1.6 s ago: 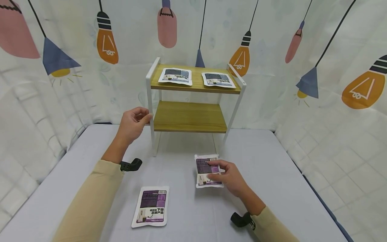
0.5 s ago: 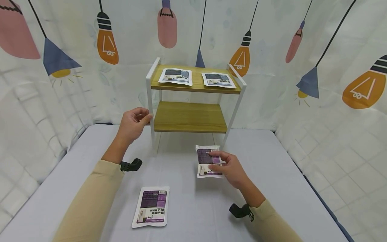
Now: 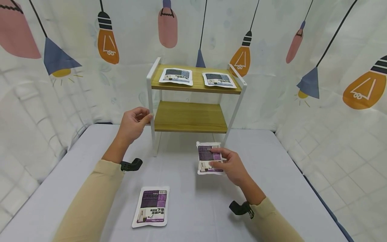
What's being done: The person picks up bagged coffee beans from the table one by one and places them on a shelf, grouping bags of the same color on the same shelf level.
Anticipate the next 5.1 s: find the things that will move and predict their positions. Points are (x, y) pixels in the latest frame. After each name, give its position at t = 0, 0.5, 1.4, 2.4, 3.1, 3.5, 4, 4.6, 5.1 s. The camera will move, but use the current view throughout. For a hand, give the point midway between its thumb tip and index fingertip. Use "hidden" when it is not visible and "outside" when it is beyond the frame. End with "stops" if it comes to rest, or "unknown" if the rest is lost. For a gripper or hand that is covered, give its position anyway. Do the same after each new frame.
purple and white coffee bag: (210, 158) (212, 154) (214, 146) (213, 140) (214, 138) (213, 137) stops
right hand: (204, 157) (206, 155) (208, 145) (208, 140) stops

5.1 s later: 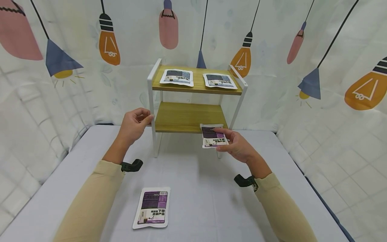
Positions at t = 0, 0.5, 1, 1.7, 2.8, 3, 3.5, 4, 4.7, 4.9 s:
purple and white coffee bag: (213, 136) (214, 135) (214, 133) (214, 131) (213, 129) (213, 128) (213, 126) (213, 124) stops
right hand: (209, 140) (210, 138) (211, 137) (210, 136) (210, 135) (210, 135) (210, 133) stops

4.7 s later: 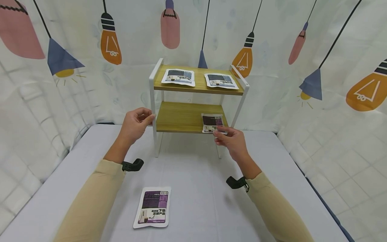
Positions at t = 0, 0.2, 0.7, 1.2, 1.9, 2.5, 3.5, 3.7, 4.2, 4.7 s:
right hand: (210, 131) (210, 131) (209, 129) (209, 129) (209, 128) (209, 128) (193, 150) (188, 159) (172, 181) (159, 197)

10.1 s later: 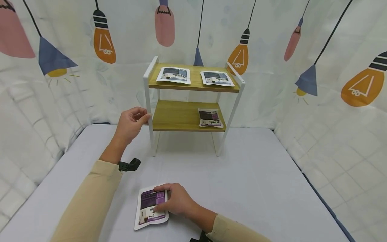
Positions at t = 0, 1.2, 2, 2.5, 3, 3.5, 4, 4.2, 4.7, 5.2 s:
purple and white coffee bag: (152, 206) (158, 196) (159, 188) (160, 182) (162, 176) (164, 169) (166, 163) (166, 161) (167, 157) (167, 151)
right hand: (146, 204) (153, 194) (155, 187) (156, 181) (159, 175) (161, 167) (162, 162) (163, 160) (164, 155) (164, 149)

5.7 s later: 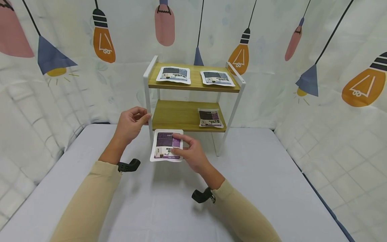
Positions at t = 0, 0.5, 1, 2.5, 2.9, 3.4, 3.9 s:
purple and white coffee bag: (167, 145) (167, 141) (167, 139) (169, 134) (168, 132) (168, 130) (168, 129)
right hand: (165, 144) (165, 140) (164, 139) (164, 138) (164, 136) stops

